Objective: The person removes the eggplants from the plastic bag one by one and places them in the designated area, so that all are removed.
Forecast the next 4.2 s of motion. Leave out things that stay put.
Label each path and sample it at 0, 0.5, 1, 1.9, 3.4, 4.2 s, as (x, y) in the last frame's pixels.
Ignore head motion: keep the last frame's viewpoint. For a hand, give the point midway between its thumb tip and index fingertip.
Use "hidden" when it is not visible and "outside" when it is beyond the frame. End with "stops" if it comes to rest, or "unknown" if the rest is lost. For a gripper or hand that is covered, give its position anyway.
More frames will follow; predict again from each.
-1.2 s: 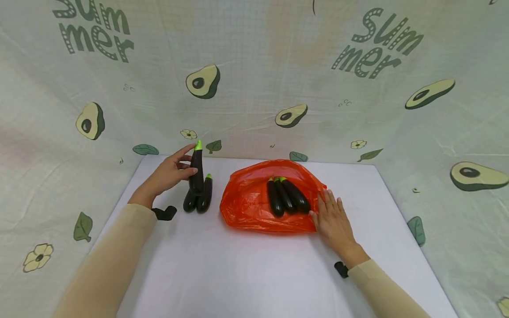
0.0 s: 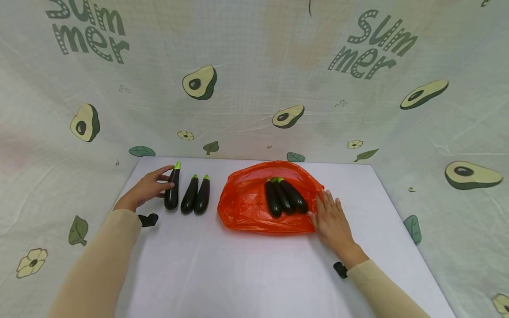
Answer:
left hand: (172, 176) (175, 181) (176, 183) (174, 184) (257, 176) (275, 183)

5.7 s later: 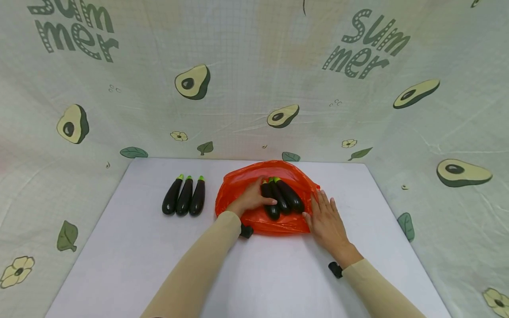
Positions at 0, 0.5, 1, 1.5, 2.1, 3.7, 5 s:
dark purple eggplant with green stem: (270, 201) (269, 200) (272, 200) (270, 198) (266, 191) (199, 179) (152, 184)
left hand: (273, 188) (271, 189) (276, 190) (272, 186) (268, 180) (197, 164) (150, 168)

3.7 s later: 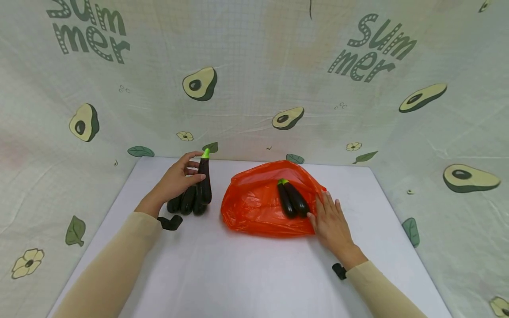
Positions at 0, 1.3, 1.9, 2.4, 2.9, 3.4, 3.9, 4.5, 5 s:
dark purple eggplant with green stem: (204, 178) (159, 182) (161, 186) (162, 190) (162, 193) stops
left hand: (202, 164) (157, 167) (159, 172) (160, 176) (162, 180) (163, 180) (161, 181) (159, 176) (174, 173)

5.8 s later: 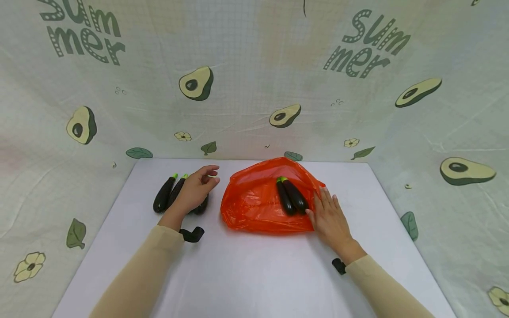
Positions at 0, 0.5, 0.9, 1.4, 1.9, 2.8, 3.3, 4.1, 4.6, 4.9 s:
dark purple eggplant with green stem: (296, 195) (296, 195) (296, 195) (296, 195) (296, 195) (294, 195) (290, 197) (273, 188) (263, 185) (258, 185)
left hand: (218, 174) (247, 175) (273, 180) (285, 180) (292, 182) (296, 188) (295, 192) (274, 183) (262, 175) (256, 174)

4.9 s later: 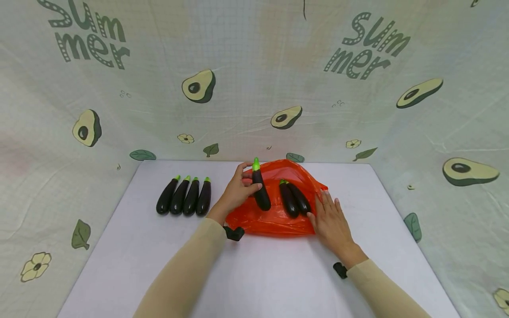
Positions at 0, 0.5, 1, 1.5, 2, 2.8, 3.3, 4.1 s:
dark purple eggplant with green stem: (260, 186) (245, 187) (221, 192) (196, 215) (187, 237) (185, 242) (185, 243) (191, 243)
left hand: (258, 175) (243, 175) (219, 180) (196, 201) (189, 222) (186, 228) stops

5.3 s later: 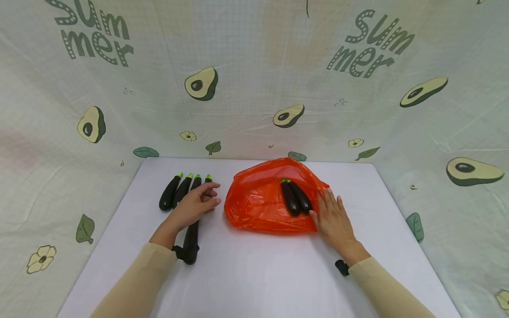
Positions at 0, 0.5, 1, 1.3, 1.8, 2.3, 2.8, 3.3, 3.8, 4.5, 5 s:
dark purple eggplant with green stem: (290, 197) (290, 197) (290, 197) (290, 197) (290, 197) (292, 198) (292, 198) (291, 200) (286, 198) (282, 193) (275, 186)
left hand: (220, 195) (253, 184) (279, 178) (285, 177) (292, 178) (298, 186) (297, 190) (295, 191) (290, 186) (285, 179) (277, 173)

